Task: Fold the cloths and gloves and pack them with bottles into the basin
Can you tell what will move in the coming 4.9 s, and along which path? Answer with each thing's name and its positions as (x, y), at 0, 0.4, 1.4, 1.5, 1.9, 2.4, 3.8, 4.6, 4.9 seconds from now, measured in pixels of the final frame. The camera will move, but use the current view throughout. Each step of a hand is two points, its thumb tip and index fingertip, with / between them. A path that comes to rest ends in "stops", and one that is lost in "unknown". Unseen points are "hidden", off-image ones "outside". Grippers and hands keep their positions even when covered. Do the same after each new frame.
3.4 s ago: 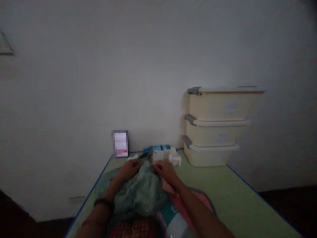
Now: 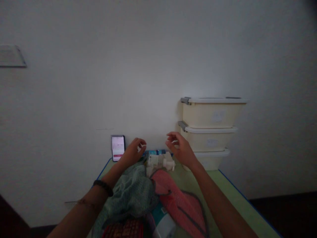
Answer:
cream plastic storage bin: (211, 116) (211, 116) (198, 104) (192, 105) (158, 145) (156, 164) (150, 175) (152, 178) (153, 180)
white lid with gray handle: (214, 100) (214, 100) (197, 83) (191, 84) (158, 120) (155, 140) (152, 152) stops
left hand: (145, 147)/(145, 147) (187, 118)/(179, 109) (161, 87)/(172, 84) (151, 87)/(164, 85) (122, 118)/(134, 116) (131, 144)/(129, 154) (129, 152)/(125, 157) (128, 148)/(118, 163) (128, 147)/(117, 163)
right hand: (167, 142)/(166, 137) (219, 116)/(220, 113) unknown

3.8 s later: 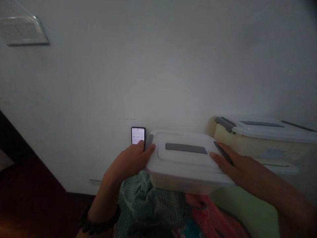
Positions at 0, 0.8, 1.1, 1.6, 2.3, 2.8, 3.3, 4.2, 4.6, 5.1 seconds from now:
cream plastic storage bin: (182, 182) (191, 191) (192, 193) (196, 195) (196, 199) (197, 199) (202, 202) (172, 184) stops
white lid with gray handle: (186, 153) (191, 155) (191, 157) (195, 159) (195, 161) (196, 161) (197, 162) (208, 174) (210, 175) (206, 174)
left hand: (158, 149)/(152, 154) (157, 144)/(143, 161) (155, 143)/(142, 160) (159, 144)/(144, 159) (158, 147)/(142, 164) (159, 146)/(145, 165) (161, 145)/(148, 167) (168, 149)/(161, 164) (169, 149)/(164, 161) (168, 148)/(163, 161)
right hand: (211, 153)/(214, 144) (220, 154)/(221, 142) (220, 155)/(221, 144) (220, 158)/(221, 148) (221, 157)/(222, 148) (219, 158)/(221, 149) (213, 164)/(209, 152) (201, 164)/(206, 165) (200, 157)/(209, 168) (213, 174)/(202, 163)

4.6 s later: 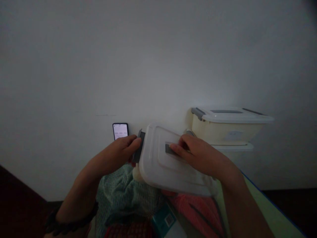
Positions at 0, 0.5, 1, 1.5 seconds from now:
right hand: (170, 144)/(180, 153) (183, 159)/(175, 150) stops

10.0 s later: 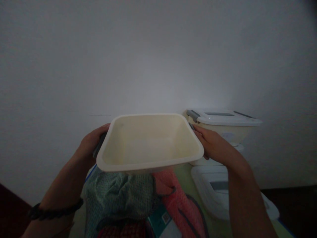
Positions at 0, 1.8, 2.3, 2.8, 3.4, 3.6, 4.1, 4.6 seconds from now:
cream plastic storage bin: (150, 143) (184, 169) (223, 177) (233, 184) (240, 185) stops
green cloth: (119, 197) (119, 197) (119, 197) (119, 197) (119, 197) (119, 197) (119, 197) (132, 198)
right hand: (191, 132)/(185, 135) (221, 154)/(207, 148) (251, 159)/(234, 153) (243, 162)/(241, 157) (217, 162)/(207, 156) (178, 171)/(169, 165) (156, 188)/(151, 182) (155, 209)/(154, 182)

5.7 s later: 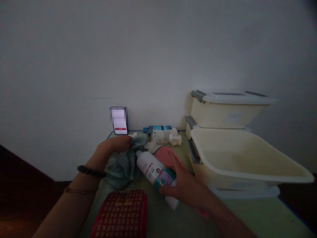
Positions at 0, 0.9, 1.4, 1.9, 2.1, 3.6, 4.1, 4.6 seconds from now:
green cloth: hidden (123, 159) (121, 161) (121, 165) (123, 166) (123, 170) stops
white bottle with teal label: (158, 177) (160, 172) (157, 168) (162, 158) (163, 158) (160, 179) stops
red patterned pouch: (121, 214) (121, 214) (121, 214) (121, 214) (121, 214) (122, 221) (162, 155) (167, 153)
right hand: (162, 193)/(166, 155) (159, 181)/(163, 155) (155, 178)/(154, 164) (151, 178)/(166, 152) (152, 173)/(168, 147) outside/(128, 195) (166, 160)/(171, 148) unknown

